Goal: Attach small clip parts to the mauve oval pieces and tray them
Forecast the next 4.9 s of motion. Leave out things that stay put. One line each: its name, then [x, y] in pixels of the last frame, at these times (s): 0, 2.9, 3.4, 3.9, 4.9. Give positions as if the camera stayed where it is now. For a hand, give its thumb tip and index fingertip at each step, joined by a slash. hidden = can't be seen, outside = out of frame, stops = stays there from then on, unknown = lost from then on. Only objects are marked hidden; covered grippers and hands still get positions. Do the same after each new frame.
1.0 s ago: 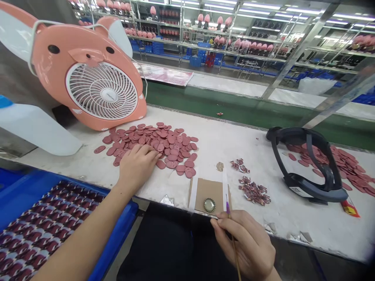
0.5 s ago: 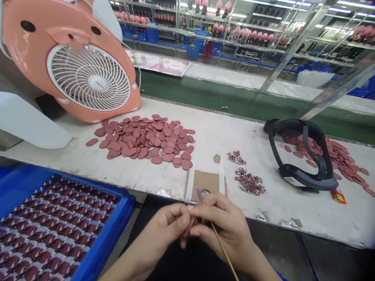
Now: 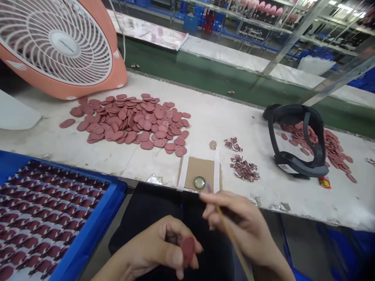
wooden applicator stick with purple tip: [232, 238] [250, 231] [263, 188] [262, 216] [243, 93]
mauve oval piece: [187, 251] [181, 214] [179, 211] [181, 212] hidden
left hand: [182, 256]/[198, 249] [183, 220]/[186, 203] [182, 215]/[185, 202] [184, 216]/[186, 202] unknown
right hand: [207, 215]/[199, 198] [210, 226]/[196, 222] [215, 184]/[206, 187] [227, 214]/[209, 214] [230, 74]/[228, 80]

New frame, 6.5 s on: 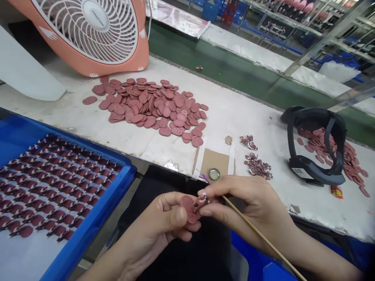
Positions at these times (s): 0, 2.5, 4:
wooden applicator stick with purple tip: [255, 229] [234, 238] [238, 232]
mauve oval piece: [189, 209] [187, 210] [178, 205]
small maroon and white clip part: [201, 201] [195, 215] [182, 199]
left hand: [192, 210]/[196, 209] [194, 218]/[194, 217] [175, 196]/[188, 200]
right hand: [201, 210]/[202, 202] [199, 218]/[196, 218] [189, 206]/[185, 203]

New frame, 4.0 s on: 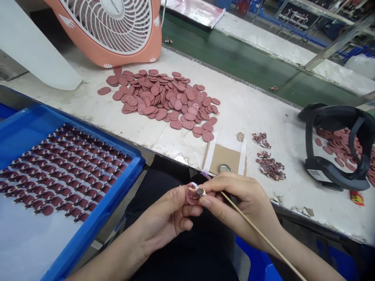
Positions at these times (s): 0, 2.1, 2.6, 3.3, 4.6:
wooden applicator stick with purple tip: [255, 227] hidden hidden [230, 201] [259, 212]
mauve oval piece: [192, 196] [44, 224] [49, 220] [2, 225] hidden
small maroon and white clip part: [196, 190] [36, 230] [43, 223] outside hidden
left hand: [188, 188]/[198, 193] [54, 222]/[49, 220] [59, 217]/[55, 215] [99, 161]/[96, 148] [211, 206]/[216, 188]

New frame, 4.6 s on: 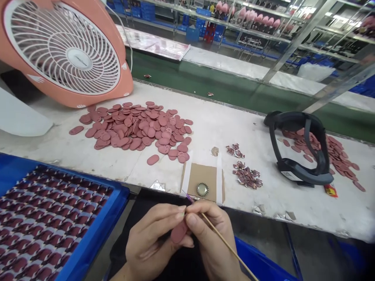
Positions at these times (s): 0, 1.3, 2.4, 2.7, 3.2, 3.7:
wooden applicator stick with purple tip: [223, 238] [246, 261] [258, 207] [267, 222] [244, 245] hidden
mauve oval piece: [179, 230] [182, 223] [176, 211] [177, 213] [178, 217] [174, 214]
left hand: [186, 237]/[182, 219] [186, 231]/[187, 211] [178, 213]/[181, 201] [181, 216]/[181, 202] [183, 223]/[182, 205] [179, 219]/[179, 203]
right hand: [189, 220]/[189, 214] [224, 265]/[201, 242] [212, 190]/[205, 190] [226, 205]/[211, 203] [213, 234]/[195, 227] unknown

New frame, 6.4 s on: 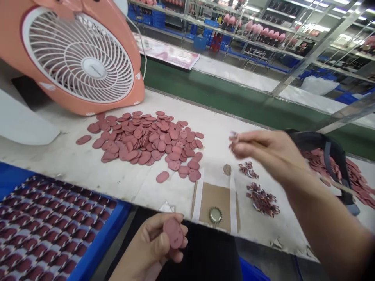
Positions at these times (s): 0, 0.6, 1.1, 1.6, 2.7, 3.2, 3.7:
wooden applicator stick with purple tip: [291, 163] outside outside outside hidden hidden outside
mauve oval piece: [173, 233] outside outside outside outside outside outside
small maroon and white clip part: [234, 140] outside outside outside hidden hidden outside
left hand: [176, 238]/[180, 222] outside outside outside outside outside outside
right hand: [234, 145]/[232, 142] outside outside outside unknown

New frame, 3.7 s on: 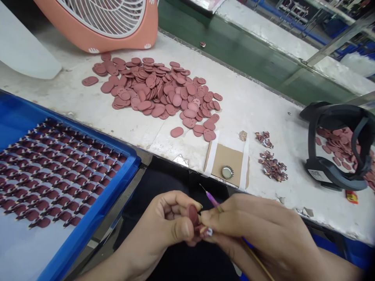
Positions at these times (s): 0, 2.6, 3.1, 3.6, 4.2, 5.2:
wooden applicator stick with purple tip: [249, 251] hidden hidden [240, 230] [250, 228] [296, 199]
mauve oval piece: [193, 217] [48, 236] [51, 232] hidden hidden hidden
small maroon and white clip part: [204, 231] [37, 240] [41, 237] hidden hidden hidden
mauve oval piece: [177, 132] [177, 132] [177, 132] [177, 132] [183, 167] [191, 188]
left hand: [199, 224]/[197, 214] [38, 239]/[48, 235] [40, 237]/[49, 232] [44, 210]/[43, 199] [174, 171]/[183, 167] [197, 183]/[199, 175]

